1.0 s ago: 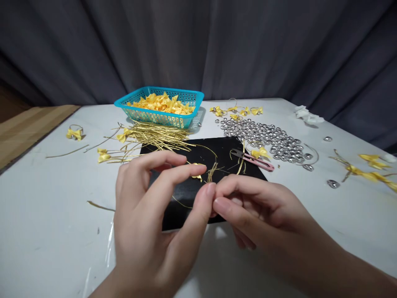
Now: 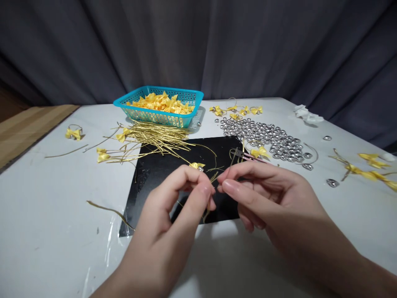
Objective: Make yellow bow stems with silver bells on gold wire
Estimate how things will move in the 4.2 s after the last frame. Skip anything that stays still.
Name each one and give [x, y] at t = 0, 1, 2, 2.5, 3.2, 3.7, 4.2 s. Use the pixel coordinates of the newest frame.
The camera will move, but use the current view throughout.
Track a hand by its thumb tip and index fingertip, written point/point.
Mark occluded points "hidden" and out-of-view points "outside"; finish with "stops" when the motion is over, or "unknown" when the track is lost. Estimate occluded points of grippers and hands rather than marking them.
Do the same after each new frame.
thin gold wire strand: [213, 179] [218, 193] [206, 205] [204, 207] [193, 199] [190, 199] [188, 199]
thin sewing needle: hidden hidden hidden [214, 174] [215, 183] [214, 187] [215, 188]
left hand: [209, 180]/[213, 204] [220, 187]/[220, 216] [218, 197]/[224, 208] [213, 199]/[222, 196] [204, 187]/[204, 193] [198, 188]/[201, 193] [198, 186]/[198, 193]
right hand: [216, 181]/[220, 185] [209, 200]/[216, 193] [220, 182]/[230, 202] [218, 184]/[228, 203] [216, 195]/[232, 221] [216, 203]/[234, 223] [218, 204]/[234, 223]

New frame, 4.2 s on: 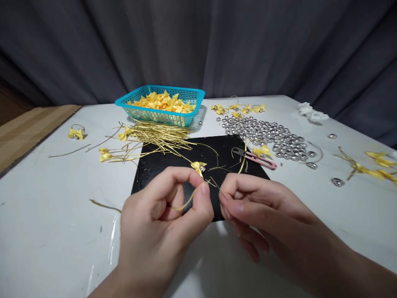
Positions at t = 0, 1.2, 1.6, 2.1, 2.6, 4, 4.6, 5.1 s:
thin gold wire strand: [190, 199] [190, 200] [193, 198] [212, 185] [206, 179] [193, 155] [207, 181] [183, 167]
thin sewing needle: [217, 187] [218, 187] [220, 189] [238, 158] [227, 170] hidden [210, 165] [215, 164]
left hand: [200, 186]/[200, 192] [205, 185]/[202, 197] [214, 185]/[210, 201] [198, 171]/[209, 174] [192, 171]/[195, 171] [156, 156]/[125, 175] [202, 173]/[206, 182] [171, 152]/[167, 165]
right hand: [220, 203]/[237, 222] [221, 197]/[232, 221] [217, 193]/[223, 192] [223, 174]/[229, 180] [224, 174]/[231, 175] [240, 142]/[242, 155] [209, 177]/[210, 188] [216, 173]/[220, 184]

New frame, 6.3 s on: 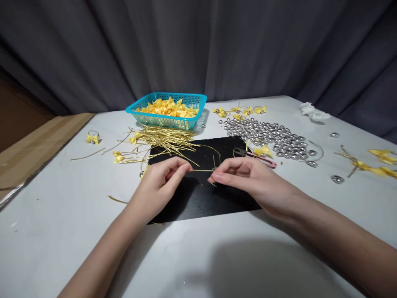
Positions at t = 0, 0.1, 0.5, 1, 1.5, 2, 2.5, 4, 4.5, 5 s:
thin gold wire strand: [200, 171] [201, 170] [205, 186] [199, 185] [212, 183] [209, 183] [210, 173] [186, 187] stops
thin sewing needle: [214, 162] [216, 161] [215, 167] [214, 175] [215, 173] [211, 177] [213, 165] [212, 184] stops
left hand: [193, 165]/[193, 174] [191, 166]/[190, 176] [204, 171]/[211, 166] [213, 182]/[210, 190] [210, 180]/[207, 190] [209, 179]/[203, 190] [211, 172]/[205, 183] [207, 179]/[199, 191] stops
right hand: [208, 179]/[213, 181] [209, 178]/[214, 179] [208, 193]/[213, 198] [214, 199]/[216, 192] [215, 198]/[218, 193] [211, 199]/[214, 196] [212, 181]/[218, 184] [217, 193]/[225, 204] stops

